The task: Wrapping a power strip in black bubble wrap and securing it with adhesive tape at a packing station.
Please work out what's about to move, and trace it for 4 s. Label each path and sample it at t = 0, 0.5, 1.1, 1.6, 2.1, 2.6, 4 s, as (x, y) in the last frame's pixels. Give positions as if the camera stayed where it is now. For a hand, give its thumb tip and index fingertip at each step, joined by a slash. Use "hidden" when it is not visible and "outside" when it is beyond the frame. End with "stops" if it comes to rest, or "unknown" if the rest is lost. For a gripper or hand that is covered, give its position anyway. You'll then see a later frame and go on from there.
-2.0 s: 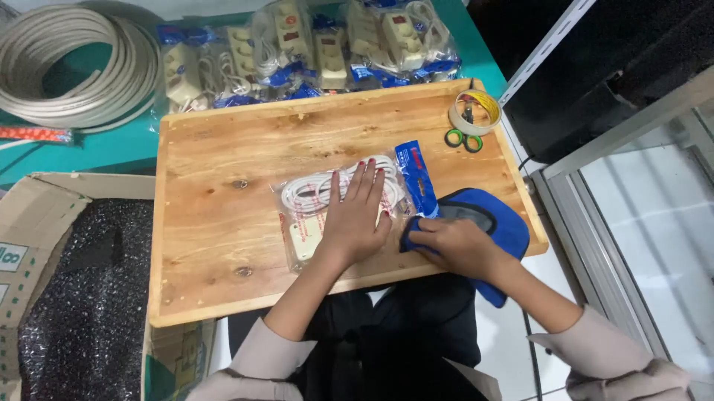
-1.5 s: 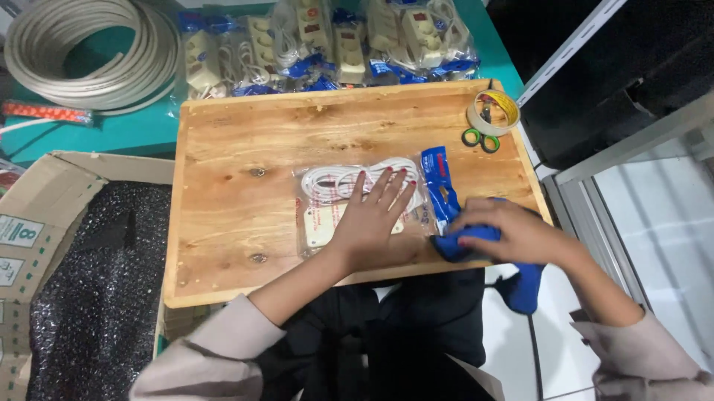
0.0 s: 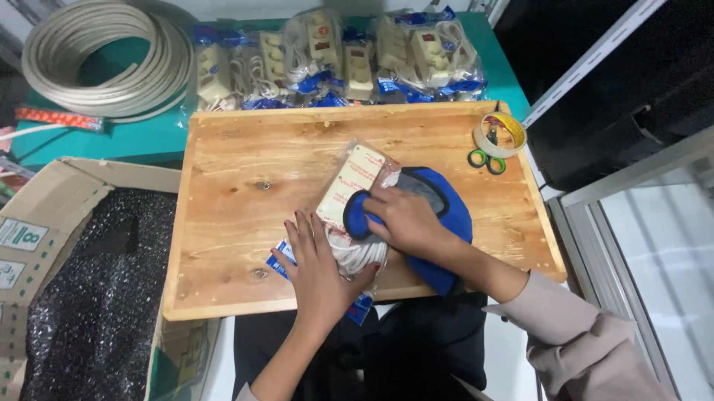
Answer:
bagged cream power strip with white cord: (344, 228) (344, 227) (340, 226) (342, 229) (342, 220) (337, 196) (336, 189)
blue and grey cleaning cloth: (422, 221) (438, 188) (385, 194) (409, 174) (436, 176) (452, 172) (503, 152)
left hand: (377, 268)/(313, 215) (377, 266)/(311, 214) (375, 266)/(315, 219) (377, 262)/(309, 213) (359, 269)/(306, 205) (313, 231)/(291, 195) (249, 227)/(241, 209)
right hand: (367, 221)/(366, 210) (390, 156)/(389, 149) (320, 206)/(314, 191) (353, 133)/(353, 131) (389, 139)/(393, 136) (465, 118)/(454, 102) (359, 191)/(353, 171)

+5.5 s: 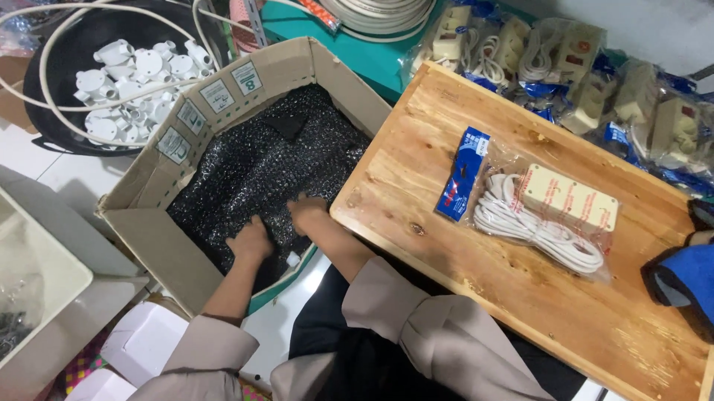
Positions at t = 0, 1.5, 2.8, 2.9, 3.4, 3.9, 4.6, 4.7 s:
black bubble wrap sheet: (262, 184) (244, 193) (655, 285) (624, 310) (576, 377) (638, 384) (603, 274) (584, 239)
left hand: (264, 249)/(254, 220) (178, 288)/(187, 269) (501, 245)/(549, 226) (525, 273)/(510, 169) (361, 231)/(408, 230) (494, 326)/(524, 238) (364, 249)/(382, 218) (365, 217)/(367, 171)
right hand: (311, 228)/(291, 205) (301, 120)/(282, 112) (682, 351)/outside (643, 372)/(644, 347) (654, 380)/(670, 344) outside/(708, 342) outside outside

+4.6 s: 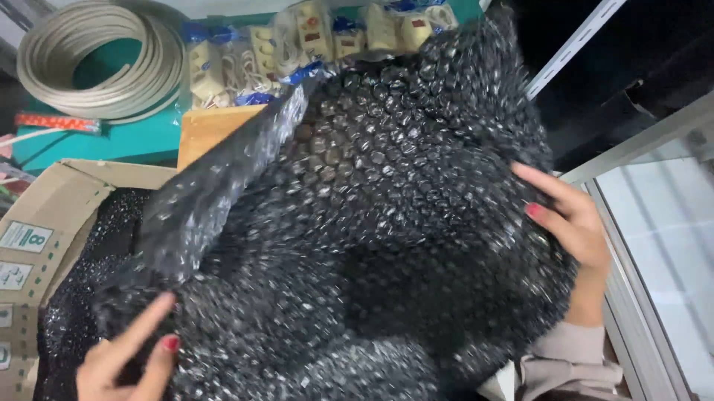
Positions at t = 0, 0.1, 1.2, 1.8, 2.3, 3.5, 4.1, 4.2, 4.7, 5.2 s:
bagged cream power strip with white cord: hidden hidden (386, 185) (506, 105) (493, 113) (490, 116) (479, 107) (482, 110) (480, 111) (508, 65)
black bubble wrap sheet: (346, 228) (306, 214) (254, 244) (272, 229) (281, 242) (256, 224) (286, 234) (285, 232) (294, 222) (296, 216)
left hand: (168, 341)/(168, 302) (148, 314)/(121, 273) (137, 316)/(100, 278) (169, 279)/(132, 253) (169, 275)/(136, 249) (155, 281)/(100, 278) (187, 355)/(141, 310) (180, 333)/(130, 298) (355, 276)/(344, 217) (370, 253)/(351, 206)
right hand: (522, 204)/(509, 172) (481, 164)/(463, 121) (368, 182)/(392, 163) (536, 113)/(533, 127) (511, 127)/(536, 117) (367, 271)/(369, 218) (484, 112)/(516, 75) (490, 117)/(537, 81) (478, 123)/(513, 106) (531, 72)/(579, 56)

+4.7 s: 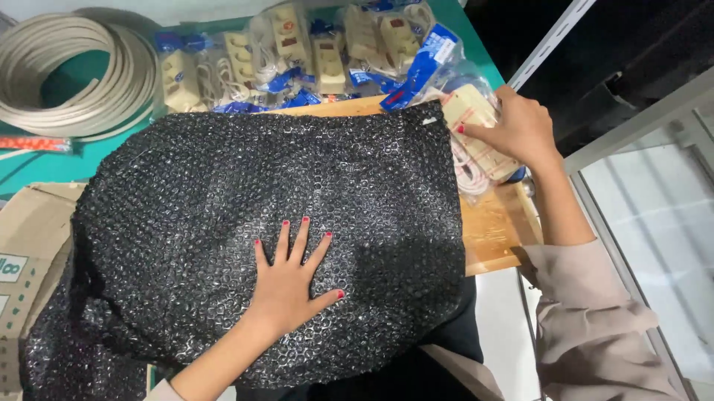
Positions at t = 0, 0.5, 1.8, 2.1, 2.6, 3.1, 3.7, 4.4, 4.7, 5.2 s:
bagged cream power strip with white cord: (463, 117) (488, 74) (310, 223) (308, 225) (285, 231) (260, 238) (335, 235) stops
black bubble wrap sheet: (279, 239) (281, 234) (294, 237) (294, 237) (294, 237) (294, 237) (295, 235) (296, 236) (344, 224) (363, 213)
left hand: (344, 292)/(330, 232) (359, 267)/(336, 221) (362, 346)/(358, 295) (361, 344)/(358, 295) (361, 343)/(358, 295) (360, 342)/(357, 294) (360, 342)/(358, 292) (362, 336)/(357, 284) (389, 331)/(386, 279) (370, 324)/(361, 274)
right hand: (462, 128)/(496, 110) (511, 80)/(558, 63) (329, 201)/(313, 198) (326, 198)/(311, 198) (313, 199)/(301, 203) (295, 208)/(291, 193) (443, 165)/(474, 164) (445, 151)/(457, 166) (505, 110)/(516, 130) (510, 94)/(515, 102)

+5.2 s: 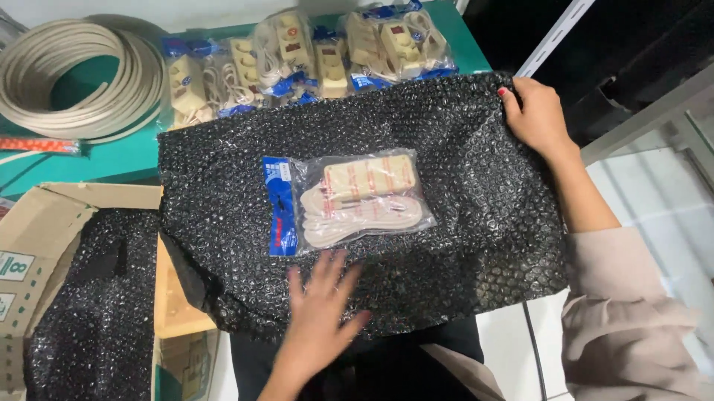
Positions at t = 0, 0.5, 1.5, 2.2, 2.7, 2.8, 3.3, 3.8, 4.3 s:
bagged cream power strip with white cord: (348, 202) (348, 202) (348, 202) (348, 202) (348, 202) (342, 201) (331, 198) (325, 188) (321, 210)
black bubble wrap sheet: (363, 208) (355, 212) (347, 220) (340, 222) (334, 219) stops
left hand: (369, 313)/(360, 264) (200, 313)/(155, 300) (160, 347)/(132, 329) (121, 348)/(97, 338) (287, 292)/(278, 250) (285, 277)/(287, 237) (266, 242)/(278, 233) (239, 149)/(246, 157) (253, 185)/(248, 174)
right hand: (503, 91)/(508, 99) (511, 112)/(518, 106) (431, 325)/(447, 244) (500, 308)/(457, 281) (405, 256)/(387, 220) (411, 223)/(381, 209) (407, 219)/(392, 204) (402, 132)/(388, 131) (376, 176)/(372, 172)

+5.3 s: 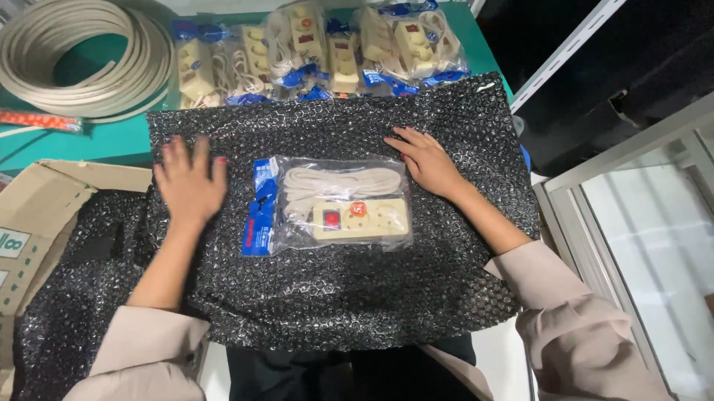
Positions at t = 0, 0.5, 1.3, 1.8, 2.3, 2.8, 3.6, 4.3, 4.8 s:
bagged cream power strip with white cord: (328, 206) (328, 206) (328, 206) (328, 206) (328, 206) (328, 206) (328, 206) (328, 206) (328, 149)
black bubble wrap sheet: (337, 215) (331, 219) (334, 217) (332, 215) (333, 215) (334, 220) (339, 180) (337, 179) (333, 176)
left hand: (223, 158)/(203, 140) (151, 172)/(154, 179) (162, 147)/(152, 163) (144, 146)/(142, 159) (141, 145)/(118, 134) (275, 389)/(300, 307) (206, 198)/(192, 206) (238, 188)/(237, 179) (321, 184)/(315, 178)
right hand: (406, 156)/(385, 140) (405, 156)/(385, 140) (405, 157)/(385, 142) (407, 157)/(386, 142) (409, 154)/(397, 139) (409, 344)/(405, 320) (486, 194)/(490, 200) (348, 194)/(353, 160) (346, 177)/(338, 171)

